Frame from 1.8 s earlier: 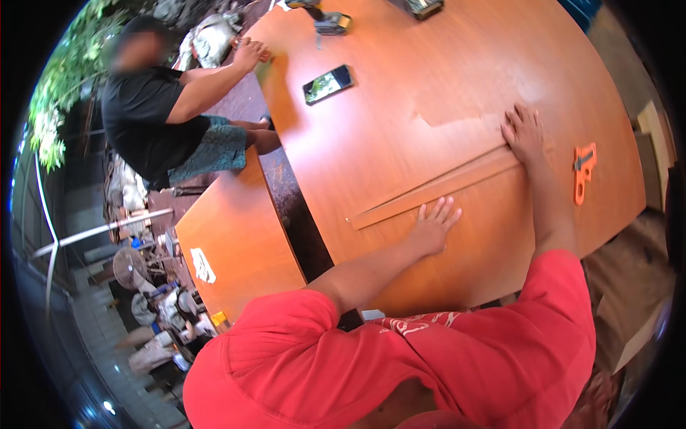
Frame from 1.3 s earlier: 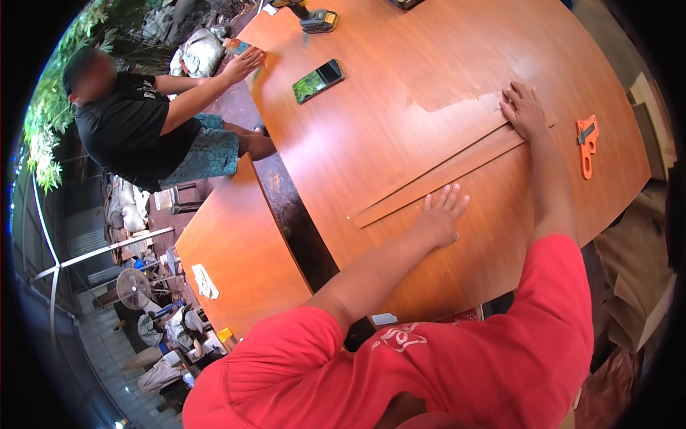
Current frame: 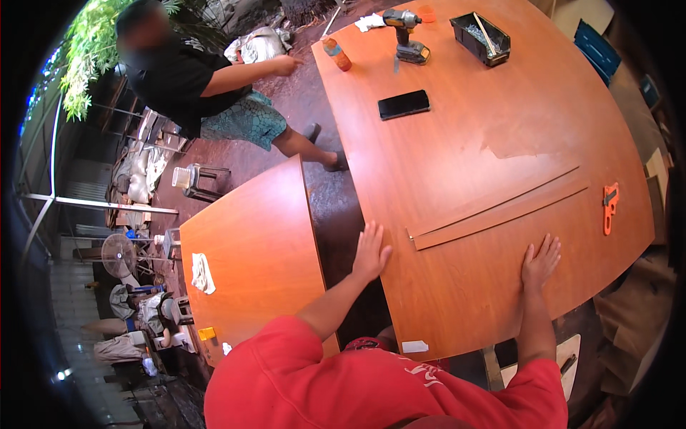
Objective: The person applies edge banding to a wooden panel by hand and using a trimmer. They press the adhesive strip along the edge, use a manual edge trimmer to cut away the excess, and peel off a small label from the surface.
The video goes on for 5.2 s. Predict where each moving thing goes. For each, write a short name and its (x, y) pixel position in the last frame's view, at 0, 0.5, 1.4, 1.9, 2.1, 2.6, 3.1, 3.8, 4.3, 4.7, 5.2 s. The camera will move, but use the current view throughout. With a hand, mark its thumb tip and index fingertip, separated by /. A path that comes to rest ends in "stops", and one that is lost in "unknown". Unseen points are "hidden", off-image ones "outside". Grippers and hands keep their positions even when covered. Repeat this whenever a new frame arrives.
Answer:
left hand: (389, 245)/(380, 224) (424, 209)/(416, 185) (379, 250)/(374, 251) (361, 321)/(362, 320) (362, 323)/(364, 322) (361, 316)/(363, 313) (385, 319)/(389, 312) unknown
right hand: (533, 244)/(550, 232) (533, 247)/(548, 234) (533, 260)/(546, 246) (541, 330)/(540, 335) (506, 345)/(512, 351) (496, 361)/(509, 361) (447, 379)/(466, 370) (415, 387)/(423, 381) (428, 413)/(435, 415) (424, 425)/(427, 426) (542, 282)/(542, 284)

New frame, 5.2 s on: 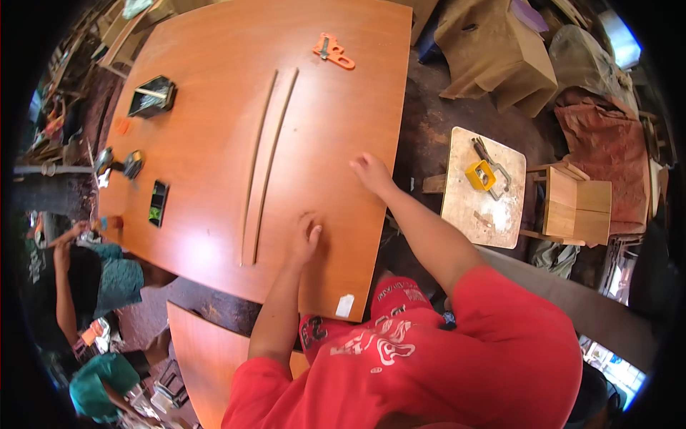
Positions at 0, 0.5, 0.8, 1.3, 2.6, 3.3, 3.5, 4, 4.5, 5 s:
orange edge trimmer: (332, 53) (332, 53) (332, 51) (425, 49) (422, 61) (420, 67) (420, 68) (417, 72) (417, 75) (416, 80)
long thin wooden strip: (264, 161) (264, 161) (261, 141) (261, 123) stops
left hand: (317, 224)/(314, 212) (324, 107)/(314, 90) (313, 87)/(305, 77) (311, 91)/(305, 79) unknown
right hand: (350, 161)/(356, 160) (353, 60)/(367, 51) (341, 65)/(350, 55) (430, 51)/(426, 56) (419, 64)/(416, 68) (418, 70)/(414, 73) (418, 71)/(414, 74) (415, 76)/(410, 78) (415, 82)/(410, 83) (414, 89)/(409, 90)

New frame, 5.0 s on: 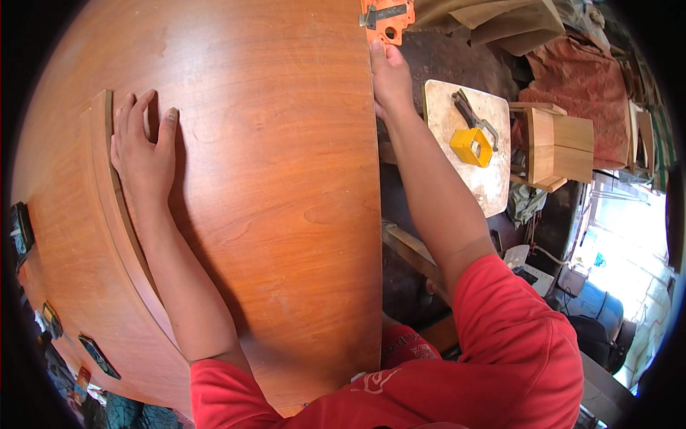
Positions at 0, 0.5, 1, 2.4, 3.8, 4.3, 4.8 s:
orange edge trimmer: (387, 24) (390, 41) (393, 67) (399, 159) (393, 243) (388, 282) (394, 317)
curled edge banding shaving: hidden (372, 35) (395, 49) (377, 169) (376, 274) (398, 285) (404, 306)
right hand: (375, 40)/(363, 41) (379, 60)/(368, 65) (380, 90)/(370, 95) (385, 189)/(378, 185) (381, 276)/(376, 258) (378, 310)/(376, 297) (399, 316)/(391, 325)

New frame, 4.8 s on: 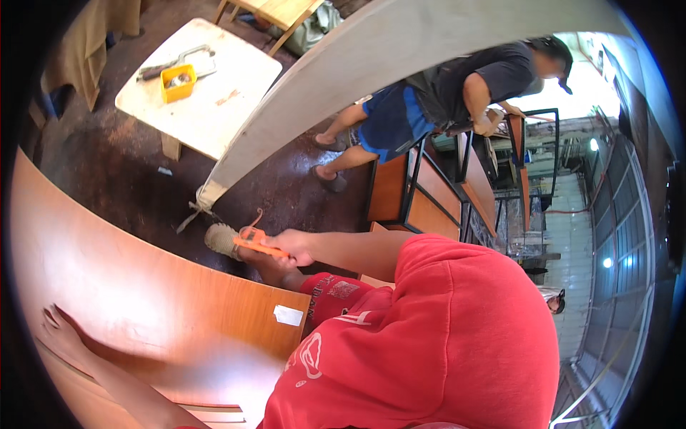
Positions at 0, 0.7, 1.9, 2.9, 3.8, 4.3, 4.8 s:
orange edge trimmer: (257, 242) (112, 180) (42, 149) (71, 172) (86, 171) (84, 162) (74, 155)
curled edge banding shaving: (252, 227) hidden hidden (63, 172) (85, 159) (84, 156) (75, 151)
right hand: (260, 238)/(263, 250) (122, 196)/(127, 203) (40, 164)/(45, 169) (77, 194)/(80, 198) (85, 172)/(91, 186) (85, 197)/(87, 191) (74, 190)/(73, 183)

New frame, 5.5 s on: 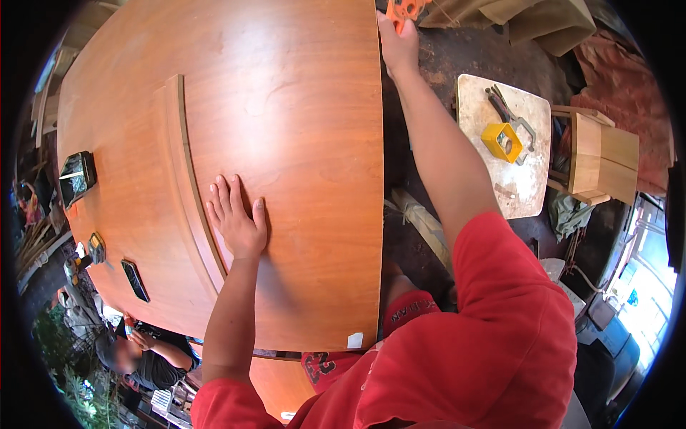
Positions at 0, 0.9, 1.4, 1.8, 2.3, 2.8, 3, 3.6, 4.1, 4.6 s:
orange edge trimmer: (405, 10) (406, 240) (460, 232) (517, 205) (409, 98) (418, 106) (411, 161) (410, 160) (407, 170) (406, 150)
curled edge banding shaving: (429, 11) (403, 256) (421, 232) (419, 231) hidden hidden hidden hidden hidden hidden
left hand: (258, 196)/(234, 173) (391, 251)/(373, 205) (410, 217)/(412, 205) (406, 190)/(409, 169) (277, 218)/(257, 191) stops
right hand: (383, 16)/(384, 17) (379, 272)/(390, 252) (435, 259)/(453, 241) (471, 209)/(470, 205) (389, 122)/(385, 116) (392, 129)/(389, 123) (387, 178)/(387, 166) (389, 177)/(385, 167) (391, 188)/(384, 179) (393, 168)/(396, 156)

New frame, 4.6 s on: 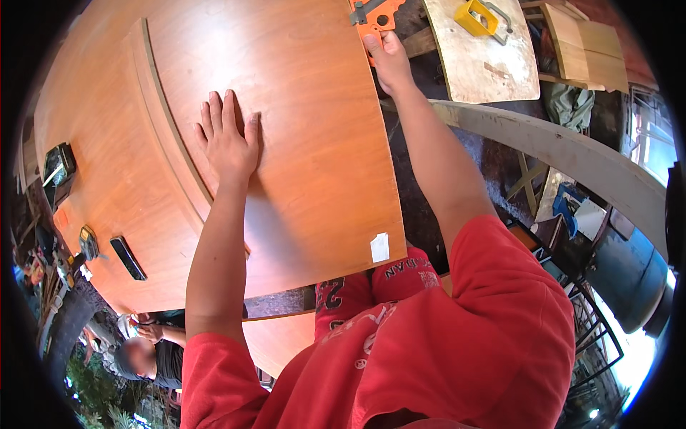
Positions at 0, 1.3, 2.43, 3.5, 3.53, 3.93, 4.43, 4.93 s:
orange edge trimmer: (376, 14) (393, 73) (395, 85) (405, 129) (406, 132) (409, 159) (406, 138) (403, 116)
right hand: (368, 32)/(368, 25) (381, 90)/(374, 93) (384, 100)/(378, 102) (395, 152)/(390, 152) (395, 156)/(390, 154) (401, 181)/(395, 182) (381, 83)/(372, 85) (390, 138)/(387, 140)

